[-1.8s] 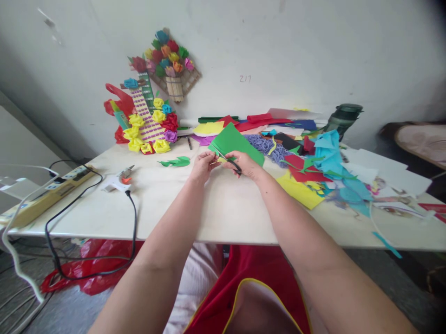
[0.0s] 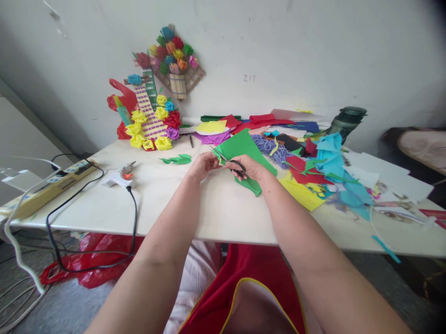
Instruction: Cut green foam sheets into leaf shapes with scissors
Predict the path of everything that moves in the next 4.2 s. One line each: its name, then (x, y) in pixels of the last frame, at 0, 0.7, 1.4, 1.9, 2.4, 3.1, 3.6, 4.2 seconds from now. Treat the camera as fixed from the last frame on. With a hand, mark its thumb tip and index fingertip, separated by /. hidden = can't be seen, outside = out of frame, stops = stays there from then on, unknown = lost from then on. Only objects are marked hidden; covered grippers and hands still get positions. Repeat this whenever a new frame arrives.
large green foam sheet: (245, 152) (246, 151) (247, 152) (244, 159) (244, 175) (248, 182) stops
left hand: (216, 157)/(216, 159) (218, 155)/(215, 157) (217, 156)/(215, 159) (215, 157)/(214, 160) (219, 158)/(217, 162) (221, 159)/(218, 162) (223, 157)/(219, 162) (225, 158)/(221, 162)
right hand: (224, 165)/(233, 171) (224, 166)/(233, 170) (225, 167)/(237, 170) (225, 168)/(236, 171) (225, 167)/(233, 171) (224, 166)/(229, 164) (234, 162)/(234, 165) (228, 161)/(229, 165)

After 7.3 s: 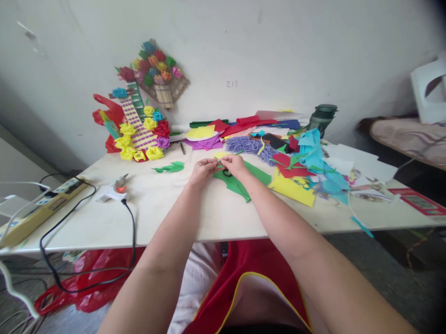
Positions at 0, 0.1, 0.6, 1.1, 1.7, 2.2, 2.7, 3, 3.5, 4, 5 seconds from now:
small yellow leaf template: (219, 160) (218, 159) (219, 161) (220, 160) (219, 163) (218, 159) (218, 159) (218, 159) (216, 159) (218, 160) (209, 165)
green foam leaf cutout: (220, 164) (219, 164) (220, 164) (220, 164) (218, 166) (217, 164) (216, 164) (216, 164) (215, 161) (215, 158) (193, 165)
left hand: (218, 164)/(217, 162) (218, 164)/(217, 162) (219, 164)/(217, 162) (221, 164)/(218, 162) (220, 161)/(217, 164) (219, 157)/(213, 168) (219, 162)/(213, 166) (218, 161)/(214, 166) (214, 156)/(209, 162) (219, 158)/(215, 162) (191, 166)/(191, 167)
right hand: (221, 161)/(218, 162) (221, 161)/(220, 161) (222, 163)/(221, 161) (222, 163)/(223, 161) (222, 164)/(223, 163) (219, 162)/(223, 166) (219, 160)/(222, 164) (217, 160)/(223, 165) (214, 161)/(224, 166) (217, 157)/(220, 166) (214, 168)/(212, 167)

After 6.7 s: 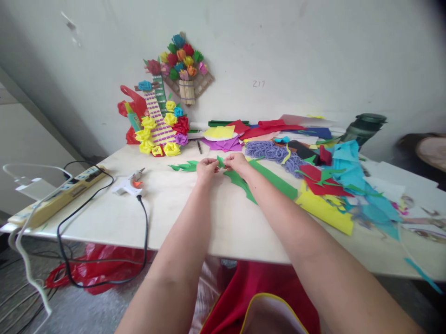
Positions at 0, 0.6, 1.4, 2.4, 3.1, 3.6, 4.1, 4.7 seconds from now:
black-handled scissors: (260, 182) (260, 182) (260, 182) (260, 182) (260, 182) (260, 182) (252, 179) (247, 173)
green foam leaf cutout: (221, 162) (222, 161) (228, 165) hidden (181, 173) stops
left hand: (220, 161)/(216, 162) (225, 159)/(219, 158) (231, 160)/(226, 166) unknown
right hand: (221, 163)/(225, 163) (224, 163)/(225, 167) (229, 163)/(231, 168) (231, 165)/(231, 168) (234, 164)/(233, 166) (246, 165)/(246, 168) (250, 175)/(249, 171) (248, 174)/(246, 169)

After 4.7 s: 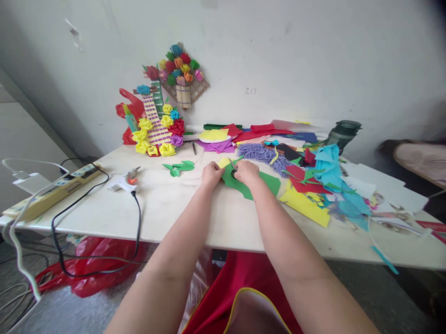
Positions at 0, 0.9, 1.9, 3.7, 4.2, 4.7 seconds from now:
black-handled scissors: (234, 170) (242, 153) (246, 168) stops
large green foam sheet: (249, 181) (241, 182) (214, 147) (213, 126) (215, 138) (224, 147)
left hand: (223, 170)/(219, 171) (224, 173)/(225, 170) (195, 159)/(194, 154) (201, 157)/(197, 153) (201, 159)/(198, 154) (204, 160)/(202, 155)
right hand: (238, 173)/(236, 169) (247, 160)/(245, 154) (250, 169)/(252, 168) (248, 147)/(247, 144) (247, 155)/(248, 152) (230, 163)/(230, 163)

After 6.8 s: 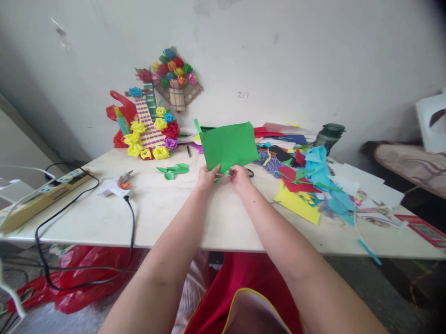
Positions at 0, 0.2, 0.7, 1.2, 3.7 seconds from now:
large green foam sheet: (229, 147) (225, 145) (220, 144) (203, 145) (211, 150)
small green foam scrap: (220, 178) (219, 178) (222, 183) (240, 183) (216, 177)
left hand: (223, 165)/(219, 164) (218, 162)/(214, 163) (210, 160)/(208, 162) (201, 160)/(199, 162) (211, 156)/(208, 166)
right hand: (231, 168)/(233, 166) (229, 171)/(231, 167) (226, 168)/(229, 168) (239, 162)/(239, 164) (216, 181)/(221, 186)

